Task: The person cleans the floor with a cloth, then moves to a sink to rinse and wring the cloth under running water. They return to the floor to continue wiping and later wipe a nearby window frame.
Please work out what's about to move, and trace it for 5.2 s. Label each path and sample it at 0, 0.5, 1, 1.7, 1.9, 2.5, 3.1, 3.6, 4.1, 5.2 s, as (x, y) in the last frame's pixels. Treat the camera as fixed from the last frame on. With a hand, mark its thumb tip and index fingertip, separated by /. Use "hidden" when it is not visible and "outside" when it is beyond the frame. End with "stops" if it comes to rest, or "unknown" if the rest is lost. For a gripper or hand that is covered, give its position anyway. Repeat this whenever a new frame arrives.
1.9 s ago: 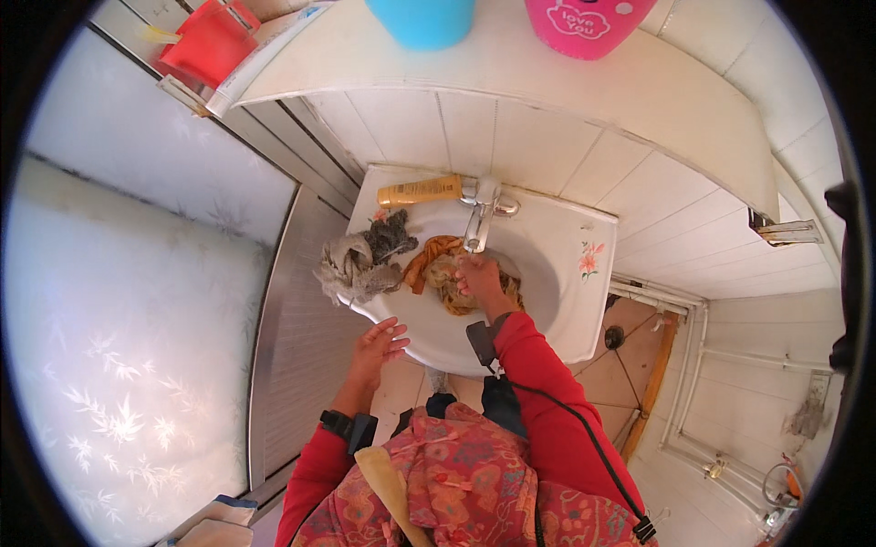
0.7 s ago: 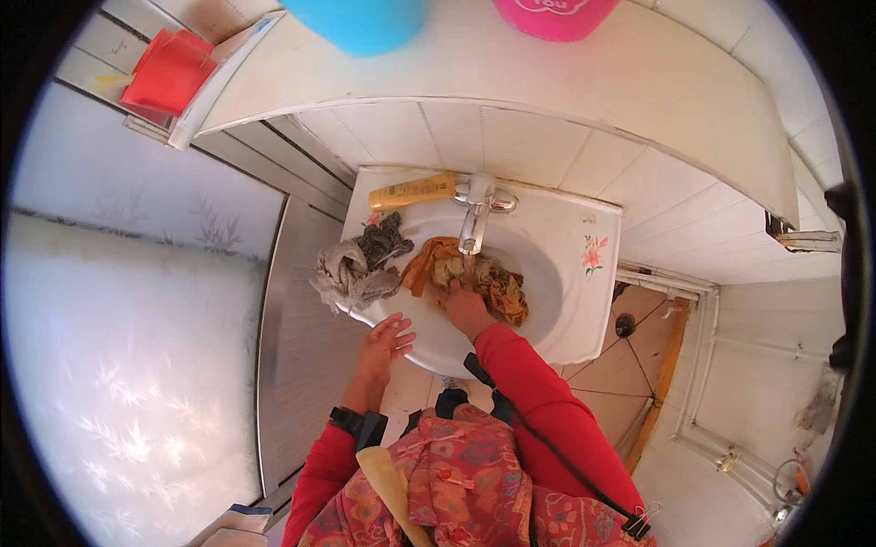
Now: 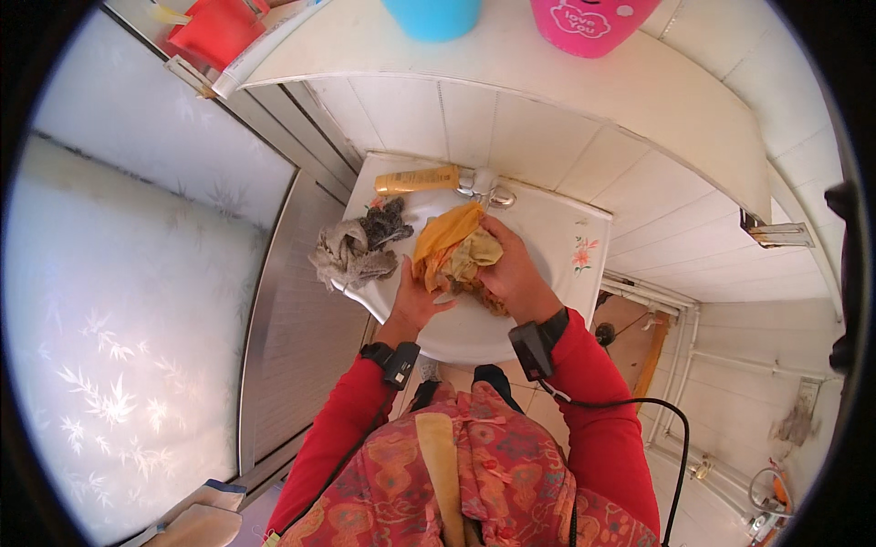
small orange-yellow cloth: (454, 246) (448, 256) (451, 248) (434, 292) (433, 285) (433, 270) (409, 275) (419, 273) (429, 308) (434, 273)
left hand: (405, 256)/(437, 258) (434, 244)/(445, 250) (442, 241)/(451, 241) (414, 271)/(414, 255) (401, 287)/(401, 274) (392, 299)/(397, 290) (389, 281)/(406, 273) (407, 258)/(425, 261) (428, 274)/(433, 272) (381, 293)/(388, 293)
right hand: (464, 253)/(467, 227) (445, 267)/(457, 255) (453, 255)/(461, 248) (457, 313)/(449, 290) (461, 317)/(456, 305) (454, 302)/(450, 298) (435, 260)/(422, 255) (412, 290)/(417, 278) (428, 274)/(432, 270) (456, 286)/(449, 277)

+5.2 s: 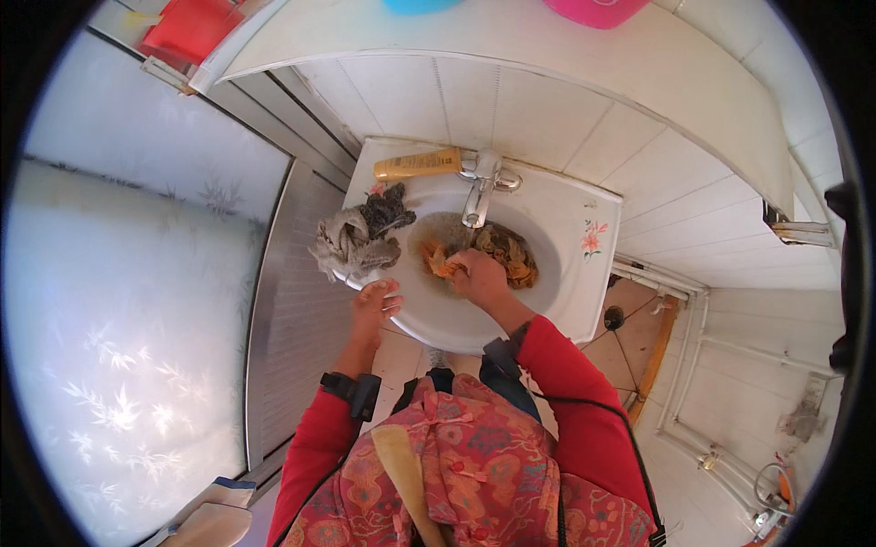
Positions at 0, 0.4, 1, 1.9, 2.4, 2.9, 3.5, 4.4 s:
small orange-yellow cloth: (438, 260) (453, 267) (417, 251) (446, 240) (456, 260) (479, 252) (482, 273) (458, 279)
left hand: (384, 283)/(391, 282) (391, 284)/(395, 281) (443, 264)/(439, 241) (418, 222)/(430, 209) (447, 288)/(439, 227) (446, 276)/(451, 244) (434, 244)/(459, 255) (481, 265)/(476, 261)
right hand: (461, 273)/(454, 264) (491, 294)/(485, 287) (429, 248)/(405, 235) (450, 269)/(456, 234) (459, 260)/(457, 240) (479, 239)/(474, 221) (470, 279)/(470, 261) (477, 254)/(464, 233)

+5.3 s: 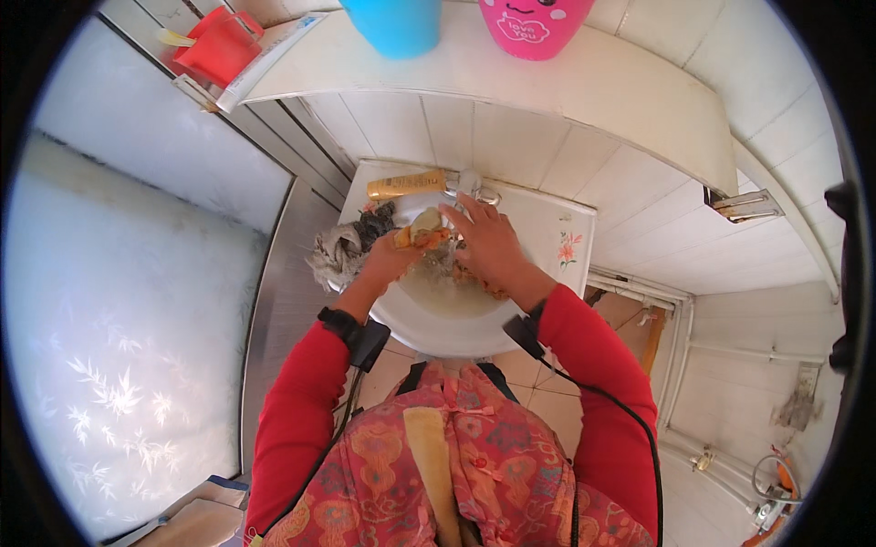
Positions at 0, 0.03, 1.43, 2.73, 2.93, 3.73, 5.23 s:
small orange-yellow cloth: (424, 232) (421, 231) hidden (562, 228) stops
large beige and orange cloth: (472, 278) (472, 278) (472, 278) (472, 278) (472, 278) (450, 253) (446, 229)
left hand: (424, 250)/(420, 245) (421, 252)/(419, 251) (453, 295)/(444, 284) (386, 304)/(383, 296) (384, 307)/(382, 300) (390, 299)/(395, 298) (365, 296)/(371, 290)
right hand: (461, 247)/(446, 220) (462, 249)/(444, 222) (458, 285)/(459, 285) (469, 220)/(464, 188) (480, 234)/(474, 204) (465, 238)/(458, 223) (483, 202)/(474, 183)

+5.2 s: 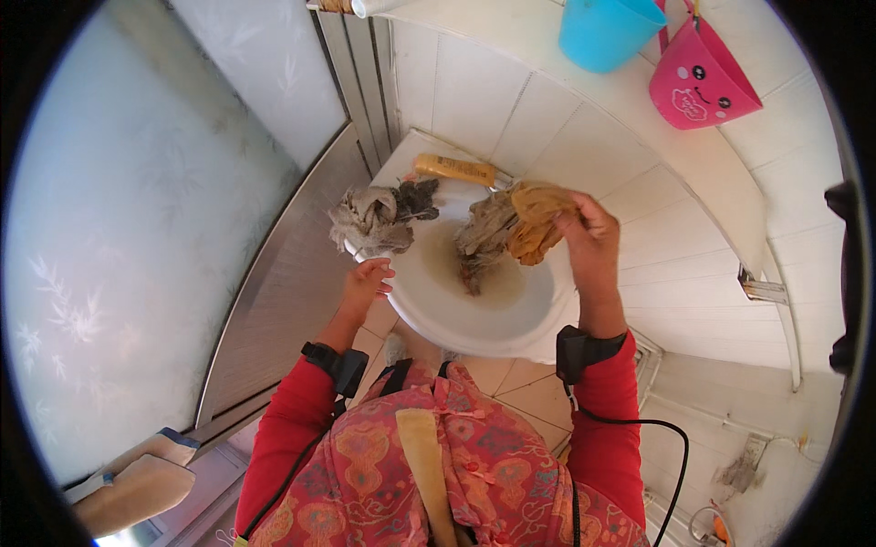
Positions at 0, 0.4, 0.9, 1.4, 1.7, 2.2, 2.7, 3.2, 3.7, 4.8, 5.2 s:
large beige and orange cloth: (511, 227) (517, 245) (472, 276) (484, 268) (497, 233) (464, 265) (477, 228) (441, 228) (485, 272) (548, 262) (568, 269)
small dark gray rag: (416, 200) (416, 200) (416, 200) (416, 200) (416, 200) (416, 200) (416, 200) (426, 207) (484, 278) (467, 239) (405, 204)
left hand: (383, 267)/(388, 262) (374, 265)/(380, 261) (335, 320)/(339, 317) (333, 322)/(337, 319) (342, 306)/(347, 301) (340, 314)/(344, 311) (347, 292)/(352, 287) (356, 291)/(361, 287) (369, 289)/(372, 284) (454, 254)/(454, 251) (406, 218)/(405, 221)
right hand: (558, 215)/(554, 195) (549, 225)/(544, 205) (483, 272)/(481, 250) (497, 256)/(491, 238) (520, 219)/(516, 195) (481, 297)/(485, 278) (507, 209)/(504, 191) (456, 240)/(448, 225) (527, 292)/(522, 290) (611, 270)/(597, 249) (606, 281)/(598, 262)

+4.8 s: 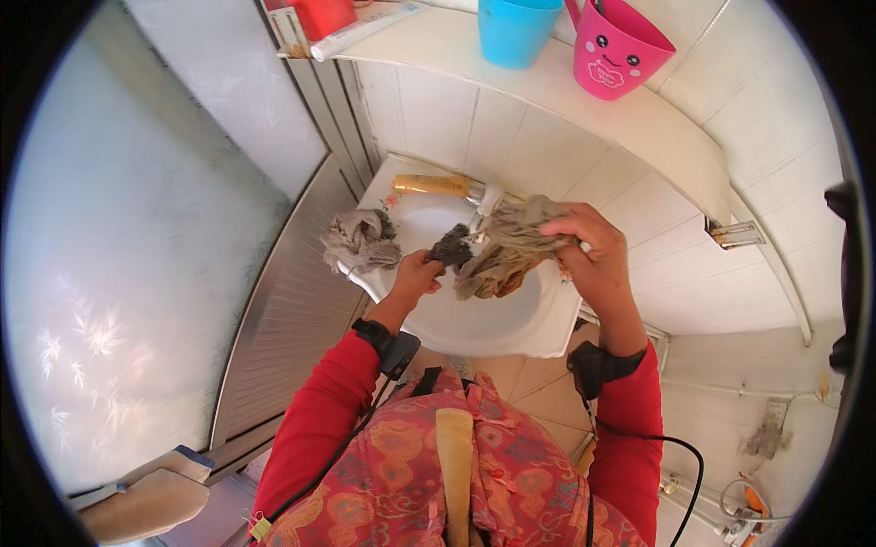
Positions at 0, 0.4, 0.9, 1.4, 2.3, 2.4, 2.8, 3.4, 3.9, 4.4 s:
large beige and orange cloth: (511, 248) (537, 254) (534, 256) (518, 227) (476, 245) (476, 247) (465, 276) (435, 268) (464, 294) (471, 266)
small dark gray rag: (450, 248) (390, 222) (374, 212) stops
left hand: (438, 262)/(439, 260) (391, 235)/(391, 238) (429, 248)/(418, 229) (484, 253)/(482, 233) (452, 225)/(465, 210) (442, 240)/(450, 232) (450, 255)/(471, 268) (421, 258)/(433, 257) (480, 296)/(478, 290) (489, 294)/(466, 280)
right hand: (573, 246)/(552, 227) (576, 260)/(563, 242) (577, 262)/(564, 246) (574, 244)/(568, 224) (486, 267)/(488, 246) (495, 258)/(497, 241) (467, 280)/(470, 253) (489, 295)/(503, 258) (467, 261)/(465, 248) (481, 248)/(486, 250)

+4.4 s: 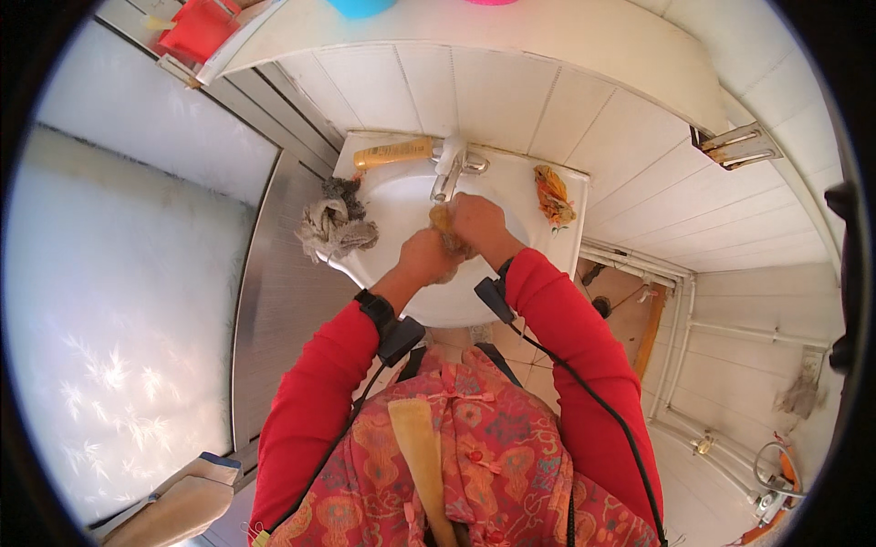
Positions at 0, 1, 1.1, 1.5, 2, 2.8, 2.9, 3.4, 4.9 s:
large beige and orange cloth: (445, 230) (456, 244) (455, 250) (453, 261) (438, 218) (443, 239) (440, 238) (440, 235) (440, 259)
left hand: (468, 257)/(444, 246) (471, 247)/(474, 240) (476, 256)/(477, 242) (472, 262)/(456, 244) (441, 243)/(437, 238) (470, 264)/(460, 253) (469, 258)/(459, 247) (457, 255)/(450, 250) (447, 283)/(448, 275)
right hand: (450, 210)/(460, 210) (441, 211)/(448, 198) (441, 216)/(448, 203) (441, 225)/(447, 208) (464, 193)/(465, 178) (426, 206)/(426, 203) (427, 203)/(428, 198) (433, 207)/(438, 199) (432, 207)/(423, 208)

